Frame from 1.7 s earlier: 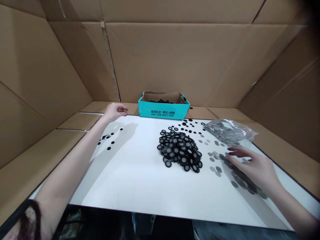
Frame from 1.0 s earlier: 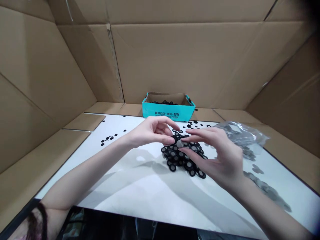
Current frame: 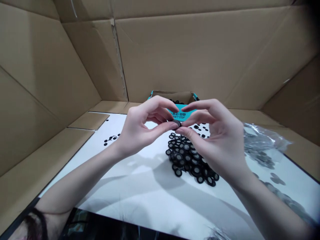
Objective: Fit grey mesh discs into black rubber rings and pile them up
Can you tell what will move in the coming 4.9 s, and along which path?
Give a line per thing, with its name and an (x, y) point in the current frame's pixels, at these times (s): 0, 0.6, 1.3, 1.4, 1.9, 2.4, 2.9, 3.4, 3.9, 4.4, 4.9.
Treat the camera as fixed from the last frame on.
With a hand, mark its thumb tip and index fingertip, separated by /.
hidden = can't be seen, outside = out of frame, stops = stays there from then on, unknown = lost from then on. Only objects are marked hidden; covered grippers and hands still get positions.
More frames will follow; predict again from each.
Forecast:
black rubber ring: (177, 124) (180, 133) (179, 133) (179, 133) (179, 132) (181, 133) (182, 134) (178, 127) (179, 130) (177, 138) (176, 130)
grey mesh disc: (177, 123) (180, 133) (179, 133) (179, 133) (180, 129) (238, 141) (213, 139) (179, 126) (179, 130) (177, 138) (176, 129)
left hand: (178, 127)/(178, 115) (183, 136)/(179, 125) (181, 135)/(184, 125) (182, 136)/(184, 125) (185, 135)/(179, 121) (184, 134)/(184, 127) (184, 132)/(183, 132) (182, 127)/(180, 126) (181, 133)/(184, 129) (177, 141)/(178, 135) (178, 134)/(183, 125)
right hand: (180, 127)/(185, 115) (181, 134)/(191, 123) (180, 134)/(188, 123) (181, 133)/(188, 123) (183, 131)/(190, 125) (242, 143)/(244, 144) (219, 142)/(218, 137) (177, 131)/(187, 117) (179, 134)/(192, 118) (181, 138)/(206, 128) (182, 132)/(193, 122)

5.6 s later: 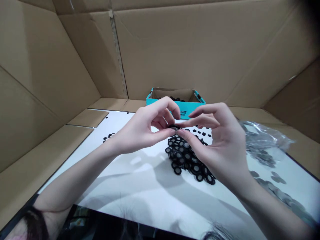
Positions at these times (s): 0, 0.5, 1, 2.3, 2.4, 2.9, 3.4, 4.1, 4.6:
black rubber ring: (174, 127) (172, 131) (175, 130) (180, 134) (181, 135) (178, 137) (178, 137) (178, 138) (181, 134)
grey mesh disc: (174, 127) (172, 130) (175, 130) (181, 135) (181, 136) (178, 138) (178, 138) (178, 139) (181, 135)
left hand: (175, 132)/(178, 121) (170, 133)/(177, 127) (174, 133)/(180, 127) (178, 137)/(199, 125) (175, 137)/(200, 127) (180, 146)/(200, 126) (180, 139)/(192, 134) (182, 142)/(198, 136) (181, 144)/(197, 127)
right hand: (181, 130)/(194, 120) (179, 133)/(194, 127) (180, 133)/(193, 126) (178, 134)/(179, 116) (178, 136)/(178, 116) (175, 135)/(182, 120) (175, 136)/(185, 124) (175, 135)/(181, 120) (176, 132)/(186, 117)

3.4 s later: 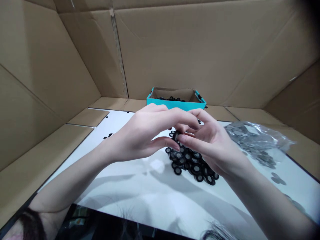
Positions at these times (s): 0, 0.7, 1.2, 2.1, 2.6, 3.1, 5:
left hand: (180, 139)/(192, 134) (182, 143)/(199, 136) (181, 144)/(197, 127) (178, 137)/(187, 122) (176, 138)/(206, 133) (172, 91)/(175, 84) unknown
right hand: (175, 136)/(186, 124) (176, 136)/(182, 120) (177, 133)/(187, 117) (178, 134)/(193, 117) (180, 137)/(185, 120) (192, 141)/(189, 141) unknown

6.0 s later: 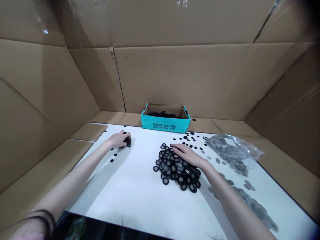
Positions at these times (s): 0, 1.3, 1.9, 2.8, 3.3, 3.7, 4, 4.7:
handful of black rubber rings: (127, 140) (122, 150) stops
black rubber ring: hidden hidden hidden (133, 136) (145, 145) (151, 151) (155, 158) (157, 162)
grey mesh disc: hidden hidden hidden (237, 177) (218, 164) (170, 155) (160, 165) (163, 171)
left hand: (128, 143)/(128, 139) (125, 139)/(125, 136) (124, 135)/(123, 131) (133, 138)/(133, 137) (147, 147)/(146, 144) (153, 153)/(151, 150) (156, 157)/(153, 155) (157, 162)/(157, 161)

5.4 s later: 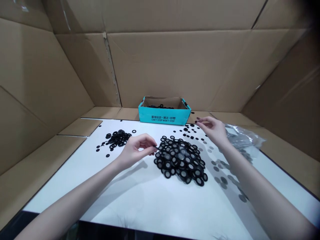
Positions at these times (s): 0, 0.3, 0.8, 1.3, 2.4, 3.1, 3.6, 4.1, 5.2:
black rubber ring: (156, 148) (156, 147) (160, 154) (166, 163) (168, 159) (168, 160) (167, 161) stops
grey mesh disc: (197, 123) (198, 123) (167, 155) (167, 162) (168, 159) (168, 160) (167, 161) stops
left hand: (157, 149)/(155, 148) (156, 148)/(154, 147) (162, 158)/(156, 154) (168, 170)/(163, 166) (166, 159)/(168, 155) (168, 159)/(168, 152) (168, 159)/(165, 150) (168, 162)/(164, 152) (167, 162)/(168, 160)
right hand: (195, 123)/(199, 125) (195, 122)/(198, 125) (167, 152)/(169, 150) (168, 160)/(170, 163) (169, 160)/(174, 154) (169, 161)/(174, 158) (170, 163)/(178, 160) (170, 163)/(179, 160) (171, 162)/(175, 162)

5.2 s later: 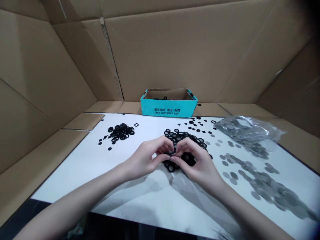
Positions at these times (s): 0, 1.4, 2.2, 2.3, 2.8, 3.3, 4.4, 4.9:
left hand: (169, 155)/(171, 153) (165, 158)/(168, 155) (166, 158)/(170, 156) (166, 157)/(170, 155) (167, 158)/(171, 156) (176, 166)/(175, 151) (165, 163)/(186, 160) (165, 156)/(182, 159)
right hand: (174, 155)/(178, 155) (173, 156)/(181, 155) (174, 156)/(182, 155) (174, 155)/(182, 154) (177, 156)/(187, 158) (176, 151)/(184, 147) (171, 161)/(180, 150) (172, 157)/(180, 147)

